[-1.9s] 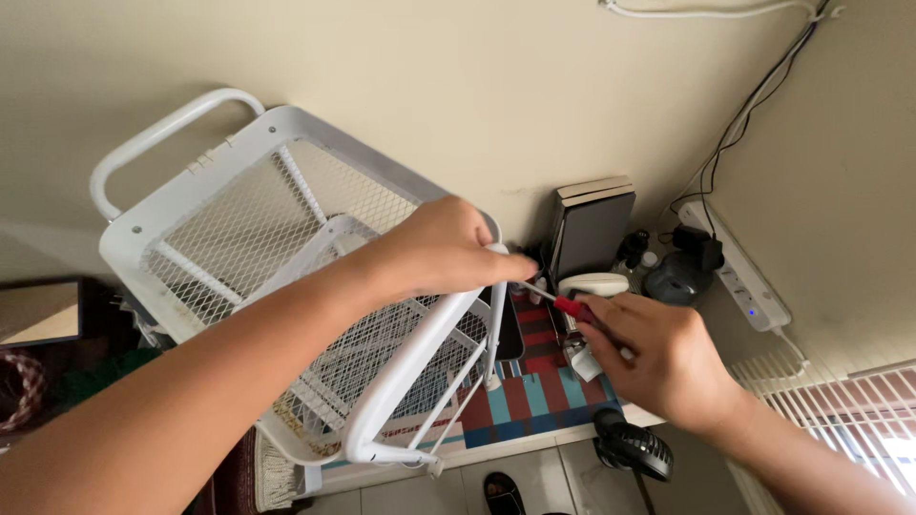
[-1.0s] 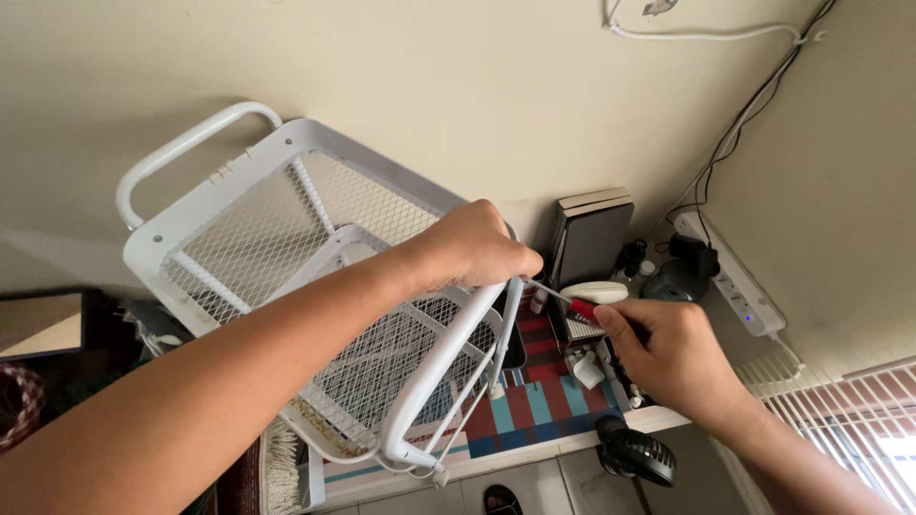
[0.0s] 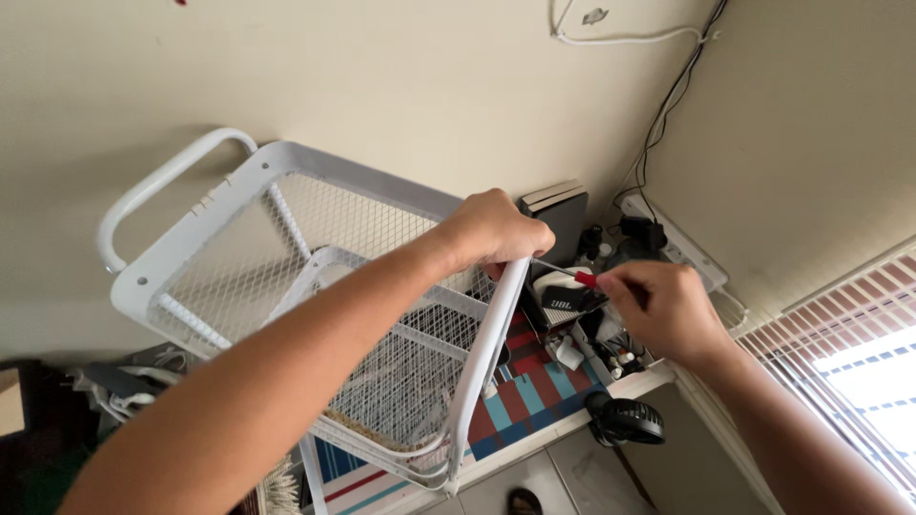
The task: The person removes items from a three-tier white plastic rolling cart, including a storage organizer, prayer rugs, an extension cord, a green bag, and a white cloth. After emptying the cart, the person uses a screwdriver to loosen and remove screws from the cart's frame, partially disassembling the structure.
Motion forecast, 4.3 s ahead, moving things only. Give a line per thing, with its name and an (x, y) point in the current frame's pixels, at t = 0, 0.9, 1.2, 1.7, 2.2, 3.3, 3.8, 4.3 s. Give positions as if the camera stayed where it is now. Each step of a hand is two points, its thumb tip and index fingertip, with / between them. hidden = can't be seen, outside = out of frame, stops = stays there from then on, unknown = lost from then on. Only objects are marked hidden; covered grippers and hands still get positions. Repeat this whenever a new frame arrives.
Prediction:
white three-tier mesh cart: (336, 308) (367, 318) (369, 317) (374, 318) stops
red-handled screwdriver: (588, 280) (597, 276) (596, 274) (597, 274) (595, 272) (606, 277) (614, 273) (607, 270)
left hand: (539, 249)/(520, 262) (541, 251)/(522, 264) (544, 249)/(525, 261) (550, 247)/(531, 256) (547, 250)/(534, 255) (553, 249)/(542, 253) stops
right hand: (604, 288)/(613, 290) (616, 281)/(626, 272) (621, 281)/(621, 291) (614, 287)/(611, 279) (612, 272)/(610, 291) (625, 268)/(620, 306) (622, 282)/(631, 273) (613, 284)/(635, 273)

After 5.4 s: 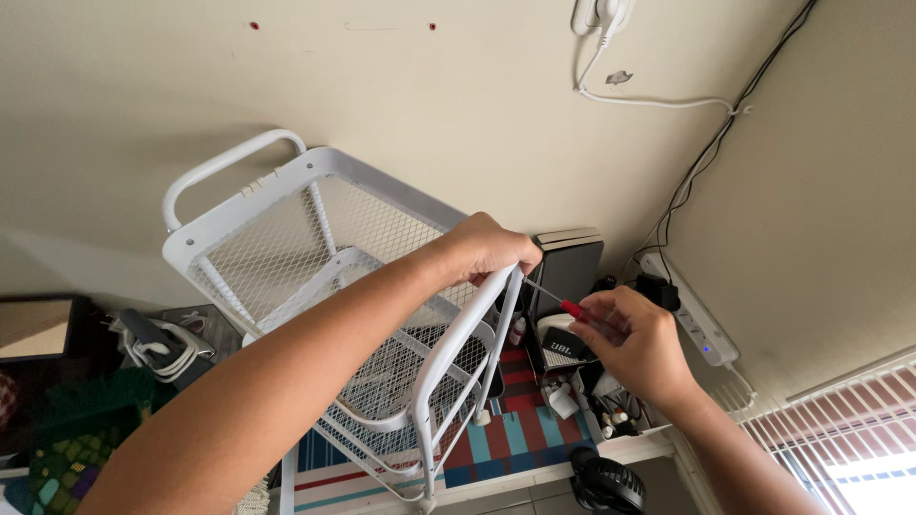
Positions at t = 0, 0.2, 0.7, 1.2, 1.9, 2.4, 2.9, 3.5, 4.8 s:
red-handled screwdriver: (574, 309) (579, 310) (552, 270) (558, 267) (544, 258) (540, 265) (557, 272) (552, 327) (543, 416)
small metal screw: hidden hidden hidden hidden hidden hidden (523, 280) (522, 344) hidden
left hand: (523, 273)/(518, 273) (523, 272)/(517, 272) (526, 244)/(517, 265) (513, 250)/(512, 264) (310, 452)/(289, 439) (426, 286)/(451, 276) (428, 286)/(449, 278) (383, 488)/(379, 483) (493, 491)/(488, 477)
right hand: (578, 326)/(589, 308) (574, 324)/(585, 305) (518, 277)/(521, 265) (521, 270)/(523, 263) (515, 270)/(523, 265) (519, 276)/(525, 271) (533, 288)/(536, 284) (531, 346)/(524, 342) (527, 428)/(531, 430)

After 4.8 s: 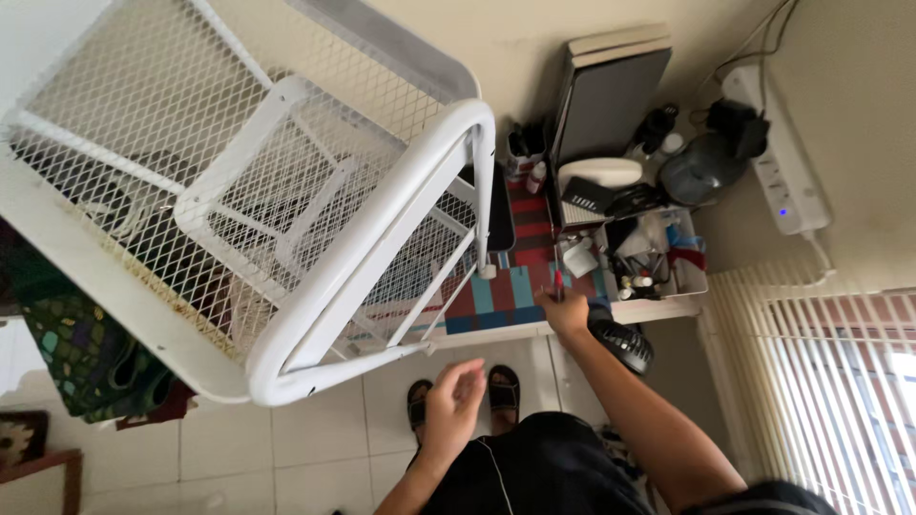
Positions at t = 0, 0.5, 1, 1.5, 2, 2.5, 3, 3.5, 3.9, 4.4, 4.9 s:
white three-tier mesh cart: (279, 200) (279, 200) (279, 200) (279, 200) (279, 200) (245, 198) (249, 162) (266, 182) (251, 184) (279, 179) (256, 176)
red-handled screwdriver: (558, 283) (534, 267) (536, 270) (532, 268) (487, 322) (471, 327) (566, 244) (593, 108) outside (493, 59) (471, 363)
left hand: (481, 378)/(479, 362) (431, 408)/(429, 398) (436, 398)/(434, 390) (417, 402)/(417, 395) outside outside/(12, 68) outside outside/(4, 296) (89, 430)/(118, 325) (256, 368)/(237, 310) (363, 302)/(376, 262)
right hand: (538, 294)/(544, 296) (517, 278)/(526, 278) (525, 278)/(534, 280) (522, 270)/(534, 277) (451, 348)/(467, 337) (420, 311)/(441, 319) (516, 209)/(527, 233) (546, 90)/(552, 90) (416, 17)/(405, 7) (479, 73)/(446, 70) (436, 359)/(441, 357)

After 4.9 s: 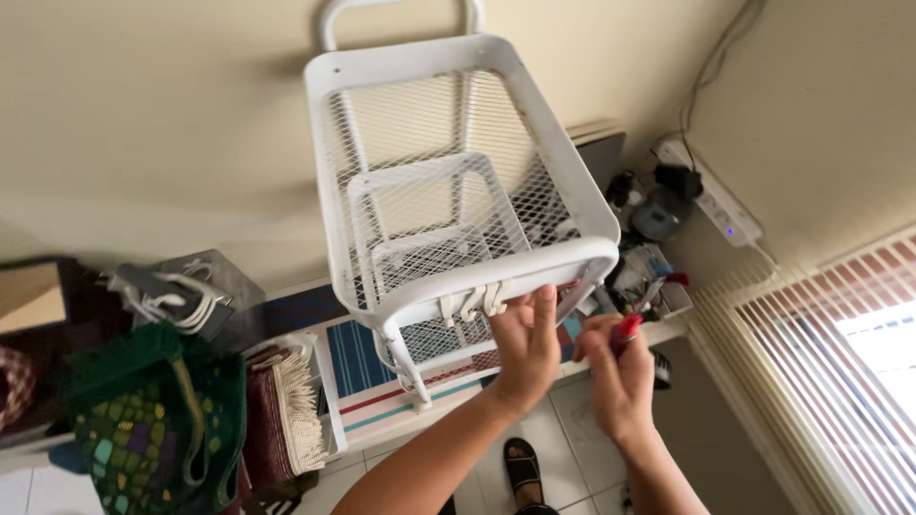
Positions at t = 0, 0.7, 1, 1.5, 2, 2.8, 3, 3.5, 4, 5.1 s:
white three-tier mesh cart: (444, 222) (493, 225) (507, 235) (522, 259) (541, 251) (539, 259) (520, 256) (514, 257) (512, 257) (536, 261)
red-handled screwdriver: (627, 328) (646, 355) (665, 368) (659, 387) (696, 391) (714, 396) (699, 403) (709, 396) (718, 395) (728, 387)
left hand: (551, 291)/(545, 266) (648, 279)/(623, 229) (641, 296)/(626, 285) (687, 307)/(660, 310) (705, 313)/(631, 310) (713, 313)/(653, 319) (706, 310)/(647, 317) (711, 302)/(648, 312) (710, 303)/(648, 313) (702, 300)/(661, 312)
right hand: (599, 333)/(595, 336) (638, 373)/(630, 351) (665, 389)/(650, 367) (660, 408)/(636, 390) (717, 412)/(679, 424) (723, 428)/(719, 422) (706, 437)/(693, 430) (707, 422)/(724, 402) (727, 412)/(732, 424) (741, 408)/(747, 379)

